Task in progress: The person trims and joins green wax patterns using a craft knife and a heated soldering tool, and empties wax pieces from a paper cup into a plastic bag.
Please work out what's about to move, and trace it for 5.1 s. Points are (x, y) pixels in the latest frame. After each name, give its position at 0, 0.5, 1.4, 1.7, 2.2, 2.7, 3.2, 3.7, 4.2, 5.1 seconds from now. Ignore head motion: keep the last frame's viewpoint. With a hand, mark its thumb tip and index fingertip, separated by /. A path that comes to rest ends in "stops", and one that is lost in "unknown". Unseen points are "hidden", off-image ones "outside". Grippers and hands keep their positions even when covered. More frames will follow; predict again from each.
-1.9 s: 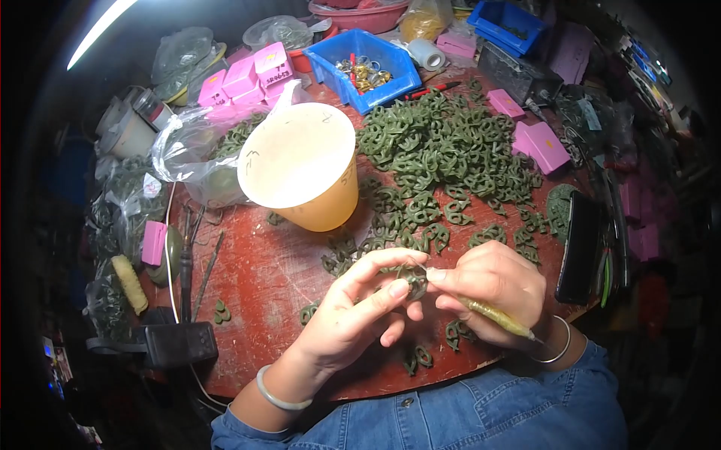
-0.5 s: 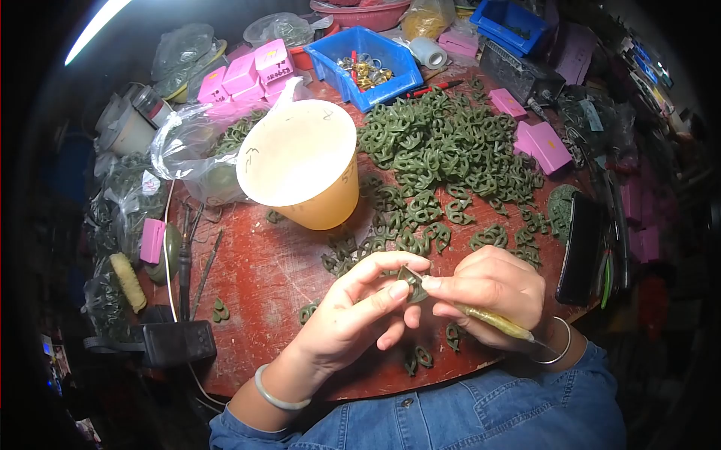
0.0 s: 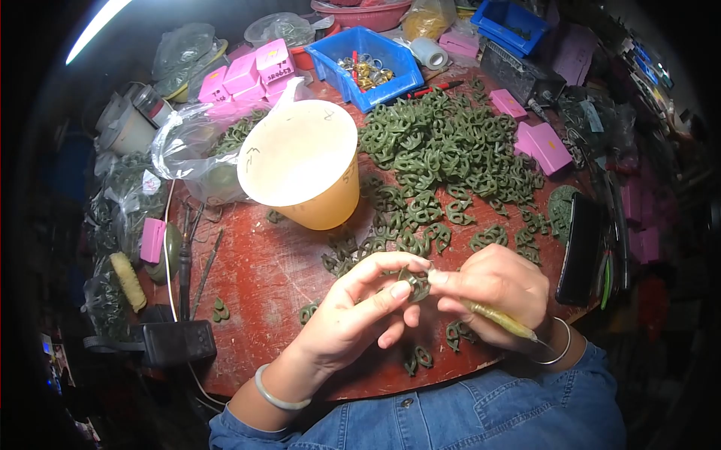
craft knife with yellow wrapped handle: (493, 316) (498, 308) (503, 291) (470, 262) (482, 270) (501, 299) (515, 277) (493, 299) (495, 303) (511, 269)
green wax pattern: (415, 286) (415, 283) (411, 275) (377, 315) hidden hidden hidden hidden hidden hidden
green wax pattern: hidden hidden hidden hidden (427, 270) (416, 280) (418, 278) (411, 280) (415, 286) (405, 277)
small bunch of green wax patterns: hidden hidden hidden (408, 255) (424, 277) (420, 269) stops
left hand: (403, 286)/(422, 262) (407, 288)/(421, 259) (406, 294)/(415, 250) (392, 278)/(391, 275) (415, 291)/(409, 267) (414, 292)/(408, 273) (412, 294)/(409, 269) stops
right hand: (438, 302)/(439, 276) (443, 294)/(442, 270) (453, 281)/(451, 259) (454, 251)/(446, 229) (452, 271)/(444, 255) (456, 308)/(440, 268) (460, 283)/(454, 258) (442, 298)/(443, 274) (444, 300)/(443, 278) (466, 267)/(465, 251)

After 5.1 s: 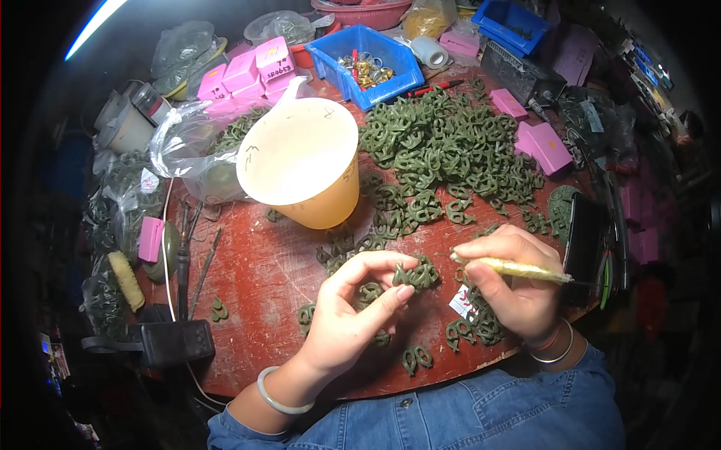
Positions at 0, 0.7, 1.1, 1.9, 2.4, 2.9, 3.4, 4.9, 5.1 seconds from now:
craft knife with yellow wrapped handle: (513, 269) (507, 300) (520, 271) (500, 292) (503, 285) (493, 290) (498, 289) (501, 279) (498, 287)
green wax pattern: (406, 277) (406, 282) (406, 291) (402, 289) (406, 286) (421, 298) stops
left hand: (408, 293)/(411, 264) (400, 292)/(409, 274) (397, 296)/(409, 279) (392, 295)/(410, 274) (409, 300)/(413, 285) (418, 309)/(424, 296) (419, 313)/(427, 300) (422, 311)/(420, 291) (421, 311)/(419, 292)
right hand: (467, 267)/(466, 251) (464, 295)/(451, 281) (479, 284)/(466, 262) (459, 273)/(454, 259) (455, 275)/(452, 263) (447, 300)/(448, 285) (447, 308)/(457, 292) (453, 303)/(457, 287) (449, 300)/(456, 287)

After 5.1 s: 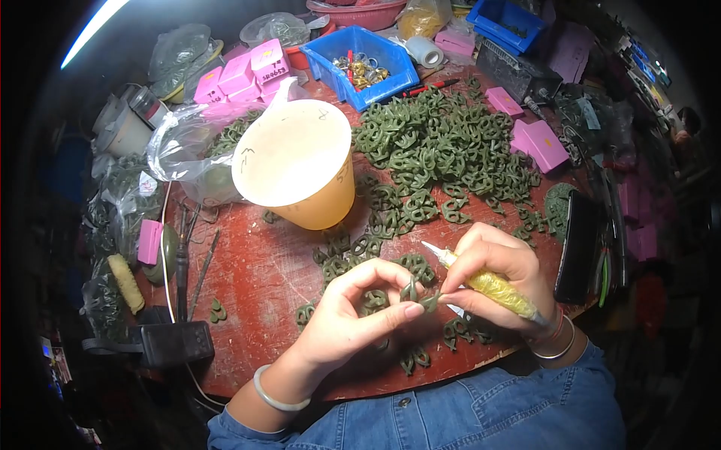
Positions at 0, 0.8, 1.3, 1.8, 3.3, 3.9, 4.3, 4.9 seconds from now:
craft knife with yellow wrapped handle: (492, 286) (505, 319) (506, 312) (519, 294) (476, 354) (508, 269) (613, 211) (617, 206)
green wax pattern: (419, 298) (403, 290) (404, 294) (406, 296) (403, 285) (402, 285) (404, 282) (411, 271)
left hand: (416, 311)/(413, 291) (413, 303)/(415, 280) (413, 304)/(417, 285) (413, 310)/(424, 284) (406, 296)/(410, 274) (403, 294)/(404, 275) (408, 297)/(411, 270) (405, 286)/(410, 260)
right hand: (444, 299)/(450, 286) (437, 327)/(444, 293) (436, 337)/(442, 292) (457, 317)/(459, 277) (431, 341)/(413, 325) (477, 253)/(472, 226) (599, 185)/(604, 182) (609, 186)/(614, 178)

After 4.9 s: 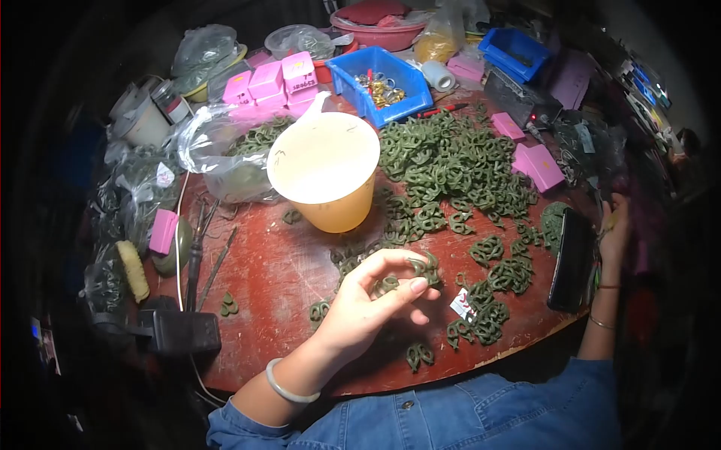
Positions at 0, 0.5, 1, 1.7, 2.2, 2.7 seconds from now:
craft knife with yellow wrapped handle: (608, 223) (530, 287) stops
left hand: (420, 282)/(424, 260) (422, 287)/(421, 263) (421, 291)/(424, 268) (422, 290)/(424, 266) (423, 289)/(424, 265) (409, 273)/(408, 252)
right hand: (601, 204)/(606, 197) (492, 289)/(509, 265) (485, 292)/(502, 270) (483, 293)/(500, 269) unknown

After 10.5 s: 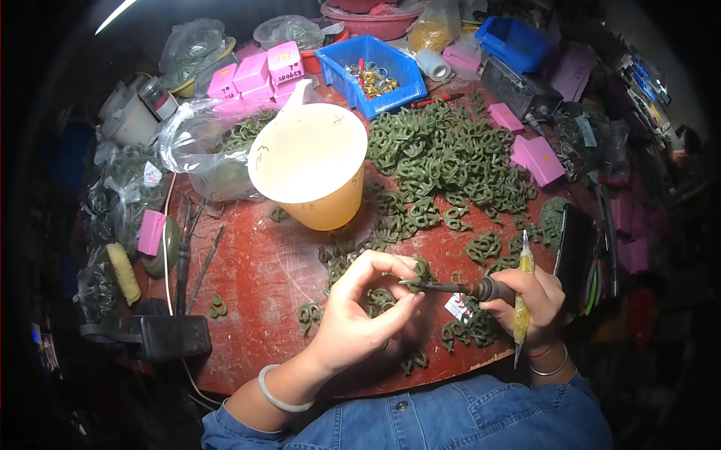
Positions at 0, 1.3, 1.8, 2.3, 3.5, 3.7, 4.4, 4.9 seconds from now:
craft knife with yellow wrapped handle: (524, 296) (522, 296) (521, 296) (525, 295) (547, 275) (495, 284) (504, 300) (505, 280)
right hand: (478, 304)/(499, 277) (476, 304)/(497, 278) (475, 304)/(497, 278) (479, 303)/(501, 277) (561, 269)/(491, 229) (460, 282)/(458, 254) (448, 298)/(452, 274) (460, 273)/(464, 255)

